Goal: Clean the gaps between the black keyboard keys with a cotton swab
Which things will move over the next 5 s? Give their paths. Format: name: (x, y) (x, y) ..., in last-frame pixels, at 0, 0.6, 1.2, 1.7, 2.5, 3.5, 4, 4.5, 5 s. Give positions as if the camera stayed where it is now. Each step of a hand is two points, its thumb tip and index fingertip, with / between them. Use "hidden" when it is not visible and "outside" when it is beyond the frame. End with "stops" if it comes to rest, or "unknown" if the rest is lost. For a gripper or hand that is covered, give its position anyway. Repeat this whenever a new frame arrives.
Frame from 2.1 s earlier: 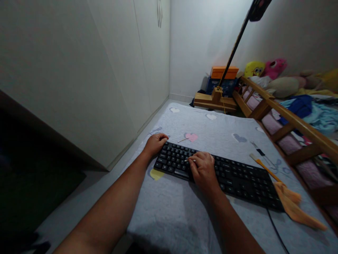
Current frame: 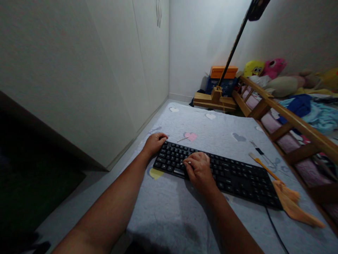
cotton swab: (187, 163) (186, 163) (190, 163) (187, 163) (190, 162) (190, 162) (191, 159) (194, 159) (191, 160)
right hand: (186, 162)/(182, 165) (184, 162)/(181, 165) (189, 161)/(186, 165) (185, 161)/(181, 164) (189, 161)/(186, 165) (189, 161)/(186, 165) (190, 158)/(186, 162) (193, 158)/(189, 162) (190, 158)/(185, 161)

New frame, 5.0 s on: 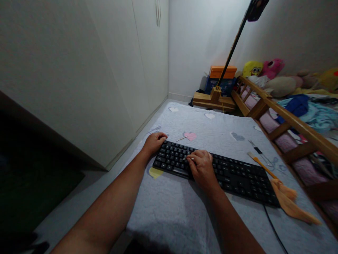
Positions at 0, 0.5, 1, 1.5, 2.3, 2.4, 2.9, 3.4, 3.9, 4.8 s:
right hand: (189, 158)/(185, 160) (193, 158)/(189, 161) (193, 158)/(190, 161) (193, 159)/(190, 164) (193, 159)/(190, 164) (192, 159)/(190, 164) (192, 158)/(188, 160) (190, 157)/(186, 160) (194, 158)/(190, 162) (190, 160)/(188, 164)

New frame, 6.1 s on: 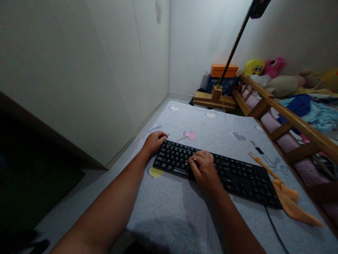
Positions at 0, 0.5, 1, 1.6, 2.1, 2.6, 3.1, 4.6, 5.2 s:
cotton swab: (193, 160) (191, 160) (191, 160) (192, 158) (196, 159) (196, 164) (197, 161) (201, 161) (201, 164)
right hand: (191, 160)/(188, 165) (189, 159)/(186, 162) (189, 160)/(186, 162) (190, 157)/(186, 160) (194, 158)/(190, 161) (193, 163)/(190, 166) (195, 160)/(191, 162) (200, 160)/(195, 163) (200, 162)/(196, 166)

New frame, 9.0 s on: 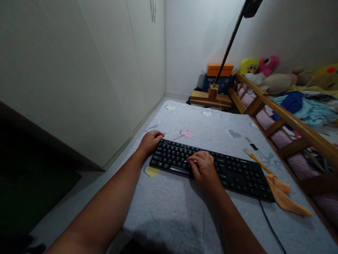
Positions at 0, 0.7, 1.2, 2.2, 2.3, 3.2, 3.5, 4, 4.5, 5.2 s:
cotton swab: (192, 162) (195, 159) (193, 159) (197, 163) (196, 162) (200, 158) (198, 159) (201, 159) stops
right hand: (191, 161)/(187, 162) (194, 158)/(190, 160) (191, 157)/(187, 160) (195, 161)/(192, 165) (195, 160)/(192, 165) (199, 157)/(196, 162) (196, 158)/(193, 162) (200, 158)/(197, 162) stops

